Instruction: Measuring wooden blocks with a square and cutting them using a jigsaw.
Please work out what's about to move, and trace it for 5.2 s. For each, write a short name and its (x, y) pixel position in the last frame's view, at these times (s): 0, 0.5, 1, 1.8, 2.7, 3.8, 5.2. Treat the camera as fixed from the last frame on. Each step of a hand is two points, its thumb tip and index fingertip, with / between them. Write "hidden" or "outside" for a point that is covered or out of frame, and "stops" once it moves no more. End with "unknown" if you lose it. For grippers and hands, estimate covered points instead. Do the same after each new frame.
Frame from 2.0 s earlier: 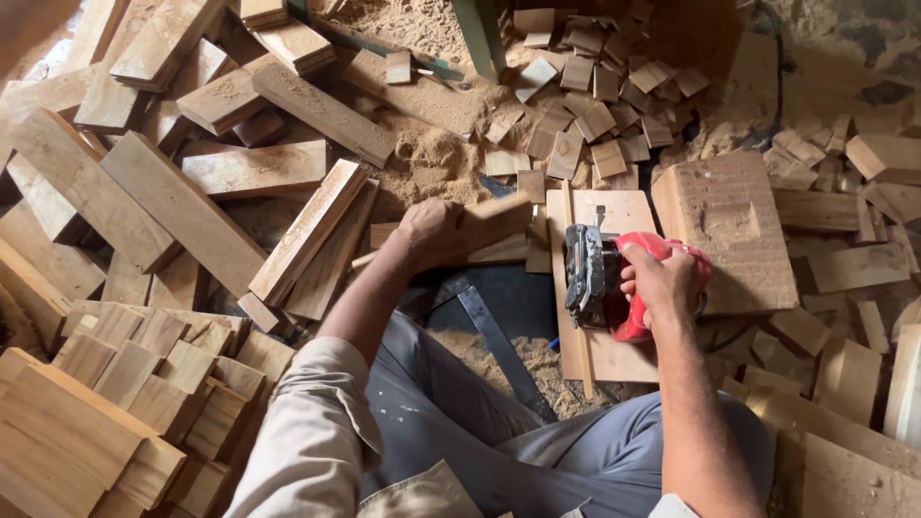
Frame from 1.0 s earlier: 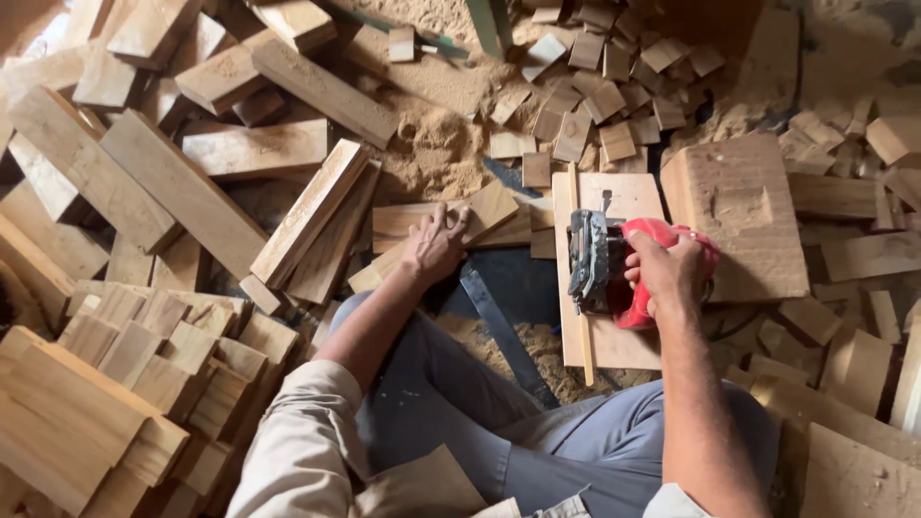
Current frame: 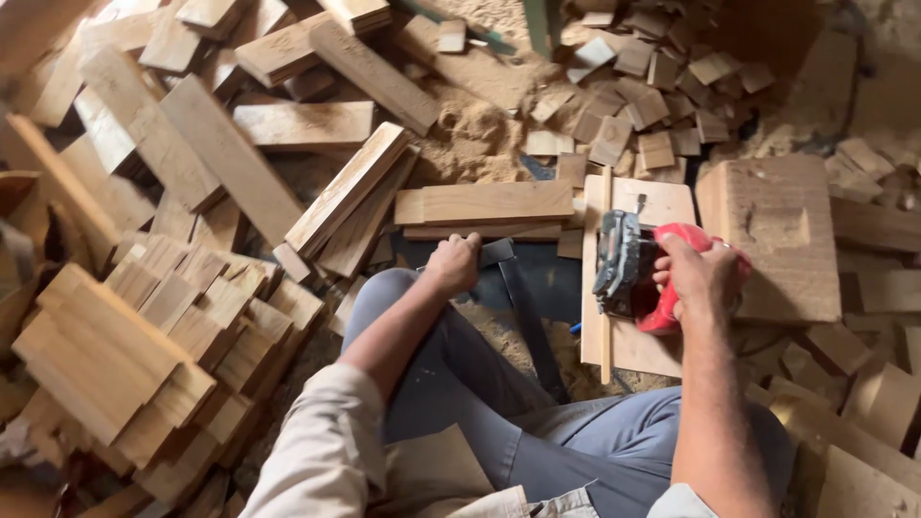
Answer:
red power saw with wooden base plate: (648, 273) (640, 273) (628, 271) (574, 254) (566, 249) (565, 240) (558, 213)
dark metal try square: (521, 295) (513, 229) (508, 242) (507, 243) (507, 251) (507, 251) (503, 243)
left hand: (470, 262)/(474, 246) (472, 178)/(481, 156) (502, 188)/(488, 169) (500, 183)/(479, 186) (500, 186)/(477, 194) stops
right hand: (667, 236)/(676, 245) (657, 240)/(662, 249) (653, 241)/(657, 242) (592, 262)/(596, 261) (588, 253)/(589, 253) (588, 245)/(589, 247) (584, 206)/(586, 210)

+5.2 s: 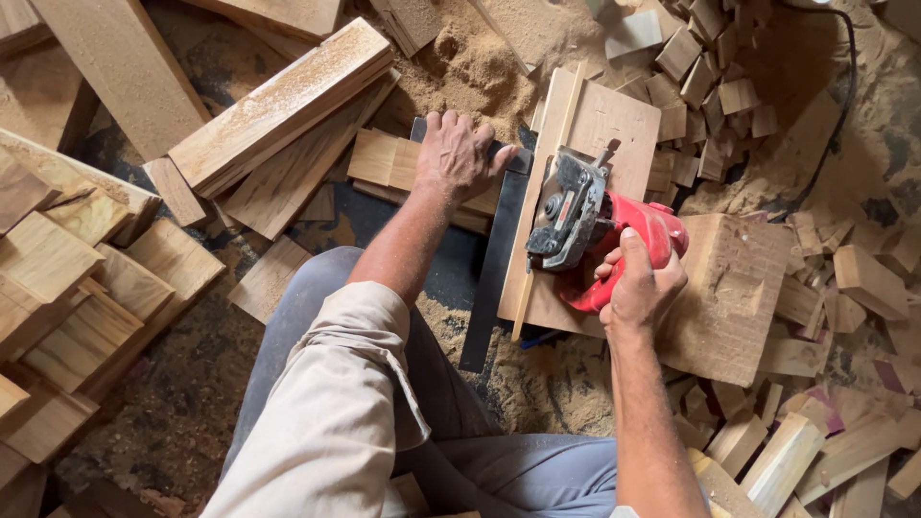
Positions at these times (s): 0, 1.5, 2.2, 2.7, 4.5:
red power saw with wooden base plate: (594, 223) (629, 305) (629, 293) (636, 284) (596, 210)
dark metal try square: (504, 223) (495, 224) (438, 235) (458, 246) (458, 246)
tan wooden plank: (446, 173) (446, 173) (446, 173) (493, 157) outside
left hand: (517, 149)/(482, 140) (518, 138)/(483, 124) (401, 196)/(400, 189) (546, 193)/(568, 151) outside
right hand: (633, 231)/(627, 233) (672, 288)/(671, 284) (660, 262)/(649, 272) (665, 255)/(651, 268) (638, 164)/(630, 171)

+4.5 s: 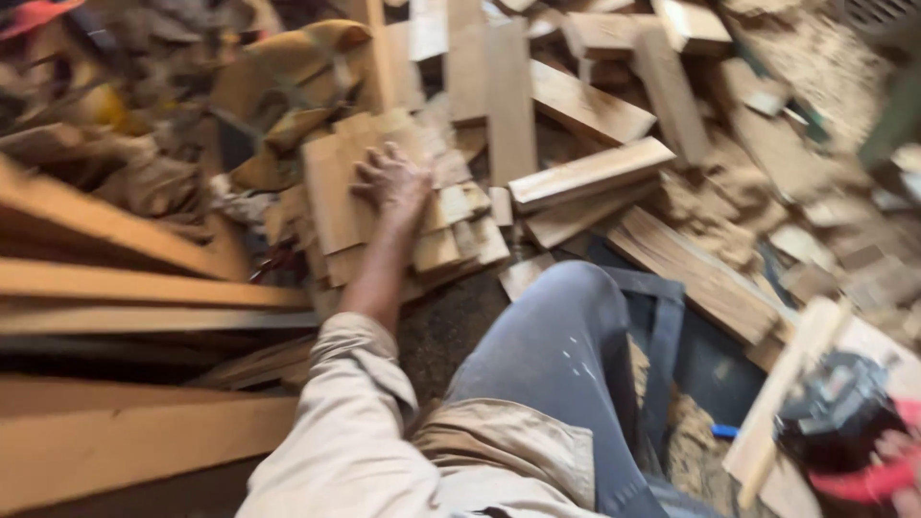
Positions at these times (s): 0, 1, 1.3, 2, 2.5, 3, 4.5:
red power saw with wooden base plate: (852, 424) outside (907, 495) (900, 497) (904, 502) (909, 500) outside
dark metal try square: (663, 350) (663, 350) (663, 350) (663, 350) (663, 350) (663, 350) (756, 367)
tan wooden plank: (381, 173) (586, 204) stops
brown-faced grained wooden plank: (590, 170) (653, 194) (728, 283) (721, 275) (750, 282) (744, 307) (722, 317)
pale grained wooden plank: (594, 184) (648, 205) (719, 292) (711, 284) (742, 290) (730, 314) hidden
left hand: (430, 156)/(385, 142) (644, 216)/(676, 168) (714, 301)/(763, 261) (726, 316)/(744, 273) (763, 312)/(774, 295) (732, 321)/(769, 283) (783, 311)/(805, 285)
right hand: outside/(912, 397) outside outside outside outside outside outside

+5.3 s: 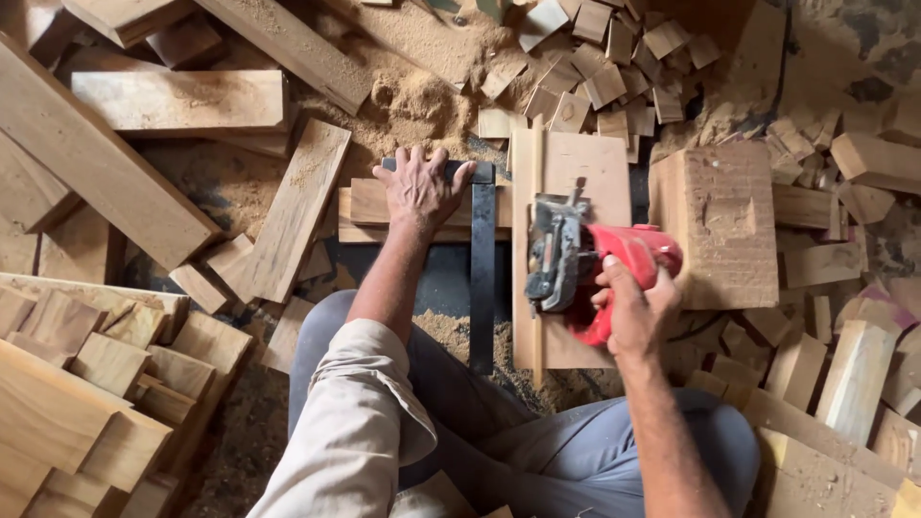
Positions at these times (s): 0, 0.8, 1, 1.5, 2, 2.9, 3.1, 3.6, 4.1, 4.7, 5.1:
red power saw with wooden base plate: (584, 262) (559, 248) (558, 246) (556, 245) (558, 243) (551, 228) (549, 224) (549, 212) (546, 200) (571, 180) (583, 261)
left hand: (472, 164)/(440, 155) (469, 166)/(438, 163) (469, 165)/(437, 162) (469, 166)/(436, 163) stops
right hand: (613, 260)/(618, 250) (585, 258)/(584, 256) (585, 258)/(583, 256) (586, 256)/(583, 256) (588, 254)/(583, 253) (586, 236)/(584, 236) (584, 231)/(582, 231) (583, 217)/(583, 216) (580, 199)/(579, 196) (609, 162)/(603, 154) (617, 265)/(620, 253)

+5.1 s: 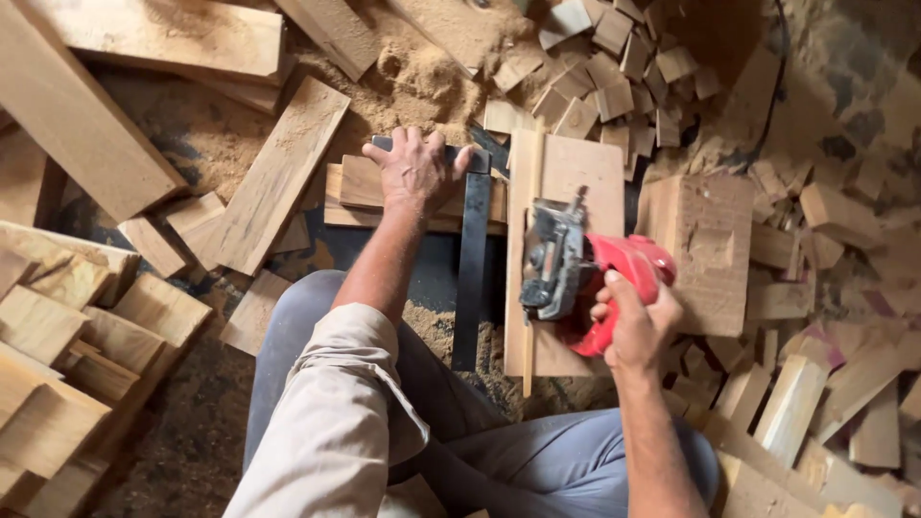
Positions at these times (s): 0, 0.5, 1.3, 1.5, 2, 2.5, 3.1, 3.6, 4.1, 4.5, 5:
red power saw with wooden base plate: (581, 266) (562, 241) (560, 203) (558, 187) (570, 146) (607, 285) (609, 275) (610, 279) (614, 287) (620, 284) (624, 283)
dark metal try square: (473, 237) (479, 230) (475, 225) (474, 222) (472, 222) (487, 226) (502, 287) (514, 315) stops
brown-faced grained wooden plank: (426, 189) (426, 189) (426, 189) (426, 189) (426, 189) (426, 189) (426, 189) (426, 189) (421, 167) (447, 185) (457, 168)
pale grained wooden plank: hidden hidden hidden hidden hidden hidden hidden hidden (407, 178) (422, 162) (427, 145)
left hand: (469, 150)/(435, 143) (470, 149)/(433, 144) (471, 146)/(433, 141) (469, 145)/(432, 141) (470, 141)/(434, 132) (472, 140)/(438, 124) (426, 217)/(380, 184) (439, 223)/(426, 185) (438, 192)/(434, 163) (444, 184)/(456, 165) (432, 150)/(441, 139)
right hand: (615, 276)/(618, 263) (592, 251)/(591, 251) (594, 207)/(592, 205) (594, 190)/(592, 188) (606, 131)/(607, 118) (645, 272)/(647, 262) (636, 246)/(627, 257) (633, 248)/(624, 264) (639, 256)/(632, 265) (644, 258)/(635, 267) (648, 257)/(641, 263)

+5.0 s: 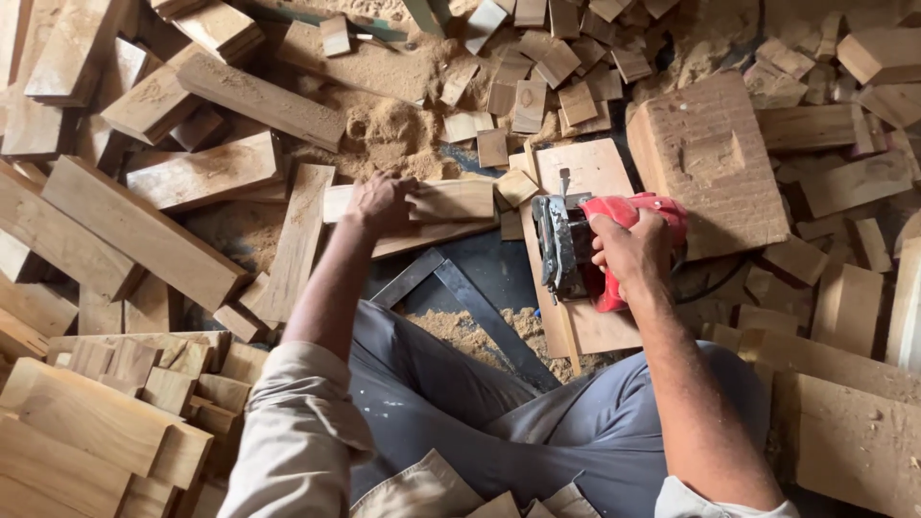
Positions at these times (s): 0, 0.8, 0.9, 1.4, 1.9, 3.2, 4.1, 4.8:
red power saw with wooden base plate: (587, 248) (581, 242) (582, 244) (584, 246) (594, 241) (595, 249) (570, 240) (513, 232)
dark metal try square: (478, 305) (478, 305) (478, 305) (478, 305) (478, 305) (490, 303) (434, 241) (422, 246)
pale grained wooden plank: (410, 201) (404, 203) (404, 203) (404, 203) (422, 203) (83, 419) stops
left hand: (406, 205)/(414, 193) (511, 205)/(510, 166) (506, 190)/(503, 154) (420, 277)/(395, 281) (457, 226)/(433, 172) (434, 266)/(432, 250) (432, 193)/(413, 168) (427, 189)/(407, 182)
right hand: (595, 215)/(598, 223) (591, 218)/(592, 223) (594, 219)/(594, 223) (594, 216)/(596, 224) (601, 211)/(602, 217) (605, 219)/(609, 218) (587, 228)/(591, 221) (532, 233)/(536, 228)

